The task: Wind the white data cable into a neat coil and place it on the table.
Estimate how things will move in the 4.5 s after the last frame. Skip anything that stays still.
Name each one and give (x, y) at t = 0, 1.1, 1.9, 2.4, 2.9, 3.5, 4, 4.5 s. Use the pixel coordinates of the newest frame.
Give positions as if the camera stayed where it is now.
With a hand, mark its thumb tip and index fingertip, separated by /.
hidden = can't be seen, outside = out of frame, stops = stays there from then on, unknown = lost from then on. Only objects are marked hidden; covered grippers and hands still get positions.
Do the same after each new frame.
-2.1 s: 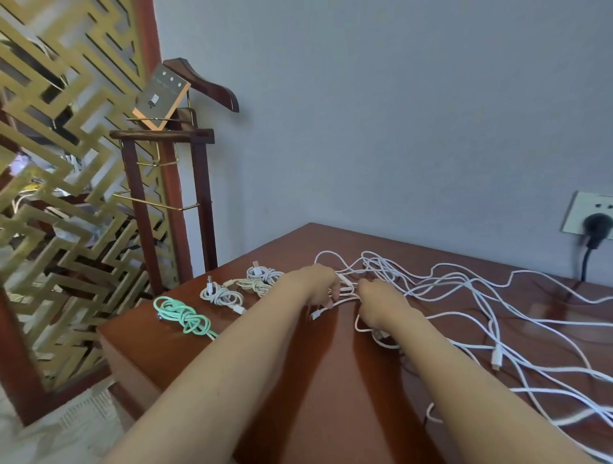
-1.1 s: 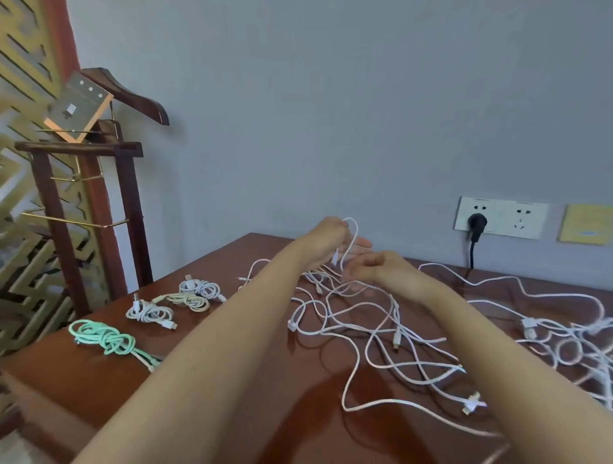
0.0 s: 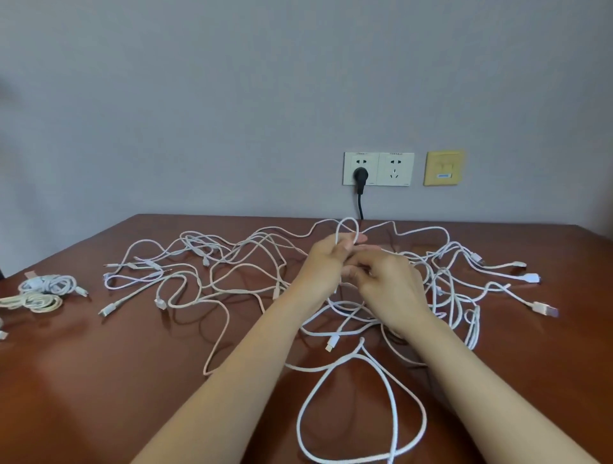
white data cable: (349, 234) (356, 274) (335, 270) (335, 261) (339, 260) (331, 259) (303, 277) (302, 288)
left hand: (347, 238)/(364, 243) (358, 254)/(370, 273) (337, 265)/(341, 276) (336, 250)/(341, 264) (340, 254)/(350, 270) (327, 246)/(339, 264) (291, 243)/(302, 248) (285, 252)/(295, 249)
right hand: (345, 262)/(340, 270) (347, 255)/(361, 255) (361, 257)/(360, 263) (345, 268)/(344, 278) (348, 270)/(342, 278) (340, 269)/(340, 285) (327, 286)/(346, 307) (328, 289)/(329, 294)

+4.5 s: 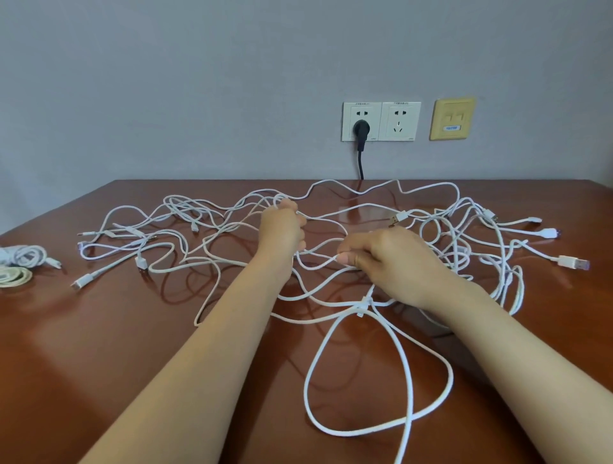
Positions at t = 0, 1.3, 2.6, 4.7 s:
white data cable: (305, 251) (366, 242) (342, 228) (351, 238)
left hand: (284, 212)/(295, 207) (380, 217)/(387, 246) (345, 213)/(345, 228) (375, 213)/(366, 248)
right hand: (335, 249)/(335, 256) (374, 204)/(374, 217) (346, 249)/(361, 269) (385, 211)/(366, 205)

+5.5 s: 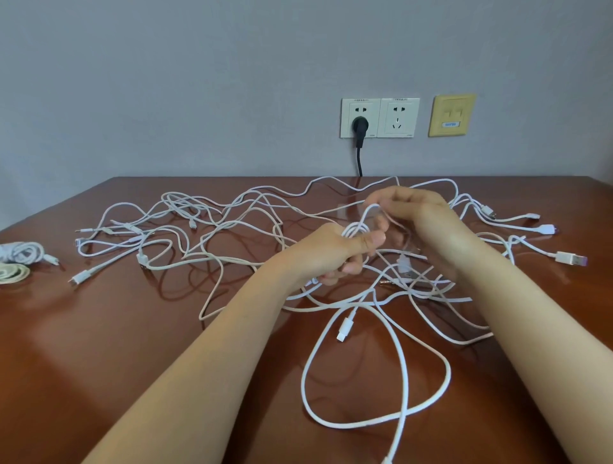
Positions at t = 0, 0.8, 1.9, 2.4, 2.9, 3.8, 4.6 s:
white data cable: (354, 232) (363, 244) (364, 249) (374, 237) (371, 246) (353, 218) (399, 232)
left hand: (388, 232)/(362, 268) (394, 266)/(377, 262) (393, 246)/(395, 271) (371, 235)/(366, 260) (382, 226)/(389, 252) (346, 227)/(353, 243) (381, 238)/(382, 259)
right hand: (378, 203)/(366, 204) (356, 216)/(360, 233) (377, 196)/(404, 230) (377, 195)/(406, 235) (381, 198)/(401, 232) (366, 214)/(382, 243) (377, 217)/(379, 219)

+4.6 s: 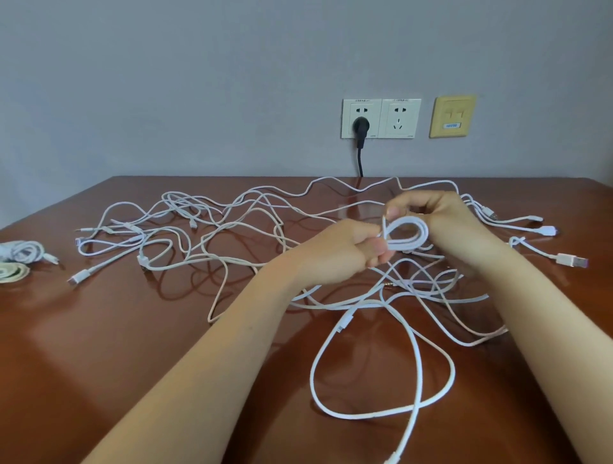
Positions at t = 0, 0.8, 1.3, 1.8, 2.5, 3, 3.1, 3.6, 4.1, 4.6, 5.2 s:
white data cable: (400, 233) (352, 212) (377, 238) (389, 225) (356, 200) (363, 236) (373, 242) (394, 219) (353, 201) (372, 207) (369, 219)
left hand: (382, 239)/(383, 260) (342, 209)/(340, 215) (353, 228)/(361, 238) (366, 226)/(379, 230) (344, 203)/(344, 198) (348, 228)/(357, 227) (357, 237)/(362, 235) (371, 223)/(365, 207) (338, 204)/(332, 194) (366, 216)/(386, 210) (382, 219)/(378, 199)
right hand: (378, 218)/(380, 220) (345, 219)/(343, 219) (362, 209)/(371, 215) (373, 216)/(375, 222) (355, 221)/(351, 240) (357, 217)/(369, 221) (362, 219)/(380, 220) (383, 217)/(381, 218) (358, 231)/(358, 228) (366, 205)/(373, 219) (367, 199)/(385, 192)

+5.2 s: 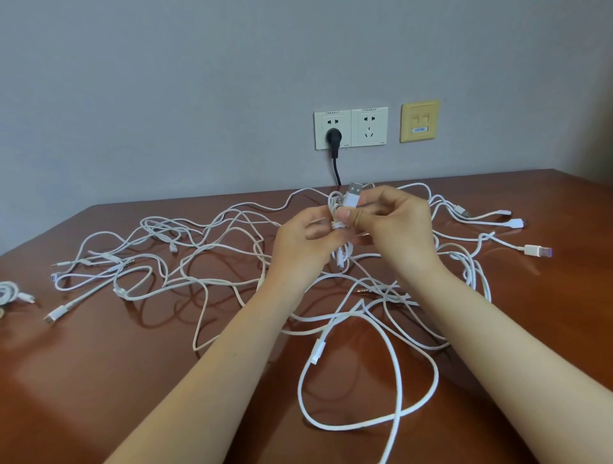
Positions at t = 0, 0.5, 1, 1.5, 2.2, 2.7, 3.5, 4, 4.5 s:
white data cable: (340, 230) (335, 228) (331, 228) (340, 237) (347, 233) (341, 234) (315, 221) (251, 202) (39, 254)
left hand: (354, 229)/(347, 210) (351, 231)/(343, 213) (347, 229)/(333, 208) (355, 240)/(348, 204) (357, 238)/(344, 204) (351, 238)/(347, 202) (318, 226)/(311, 202) (237, 194)/(231, 175) (67, 234)/(70, 217)
right hand: (336, 210)/(351, 203) (345, 212)/(333, 201) (348, 212)/(331, 215) (350, 226)/(339, 234) (346, 216)/(331, 216) (344, 221)/(337, 215) (328, 229)/(325, 217) (272, 213)/(272, 196) (109, 256)/(96, 248)

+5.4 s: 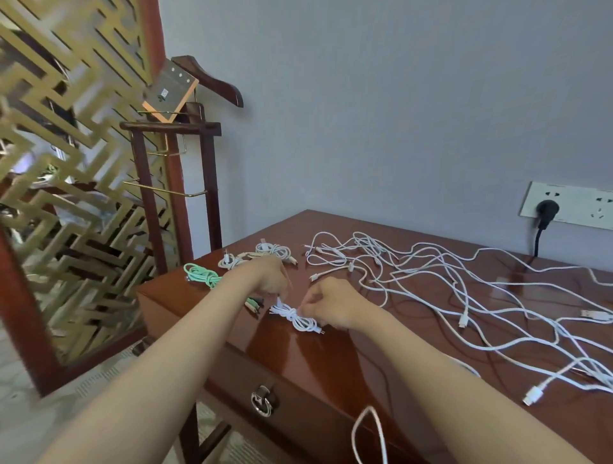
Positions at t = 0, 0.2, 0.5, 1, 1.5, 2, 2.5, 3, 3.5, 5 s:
off-white data cable: (383, 297) (383, 297) (375, 335) (393, 291) (475, 313) (485, 287) (527, 288) (555, 309) (575, 285) (525, 304)
left hand: (282, 296)/(290, 296) (298, 283)/(305, 286) (347, 322)/(345, 322) (361, 273)/(365, 272) (479, 326)/(474, 350) (477, 238)/(493, 249) (502, 255)/(494, 283) (552, 362)/(563, 372) (573, 264)/(578, 291) (464, 247)/(489, 253)
right hand: (299, 312)/(305, 316) (320, 294)/(314, 304) (373, 311)/(352, 308) (402, 302)/(393, 305) (477, 276)/(460, 266) (487, 295)/(475, 307) (565, 257)/(555, 274) outside/(604, 282) (574, 292)/(568, 298) (552, 309)/(556, 313)

